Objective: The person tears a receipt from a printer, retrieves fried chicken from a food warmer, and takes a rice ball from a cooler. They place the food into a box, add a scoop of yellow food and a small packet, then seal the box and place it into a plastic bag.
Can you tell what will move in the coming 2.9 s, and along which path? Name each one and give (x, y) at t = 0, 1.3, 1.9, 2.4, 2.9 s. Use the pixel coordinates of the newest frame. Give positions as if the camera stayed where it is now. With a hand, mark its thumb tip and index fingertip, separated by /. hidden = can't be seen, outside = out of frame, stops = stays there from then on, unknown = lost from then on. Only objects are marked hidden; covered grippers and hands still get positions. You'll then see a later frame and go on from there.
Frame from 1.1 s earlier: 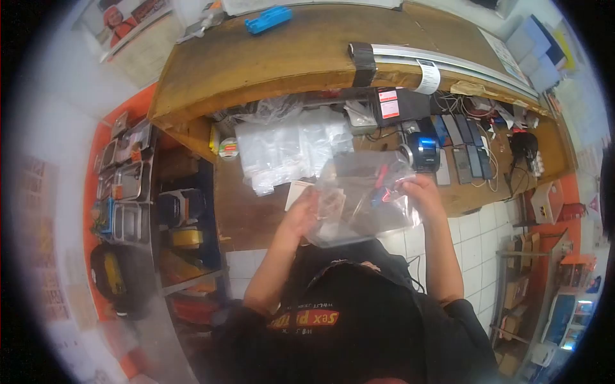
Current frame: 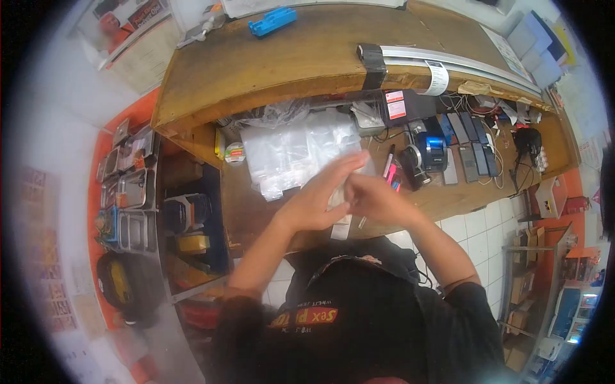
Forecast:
clear plastic bag: (344, 189) (344, 227) (340, 204) (338, 196) (335, 181)
left hand: (348, 196)/(351, 160) (329, 220)/(334, 218) (333, 204)/(320, 216) (302, 196)/(303, 194) (282, 179)/(278, 195)
right hand: (352, 200)/(361, 193) (377, 200)/(372, 205) (354, 196)/(355, 196) (366, 176)/(373, 176) (376, 171)/(382, 169)

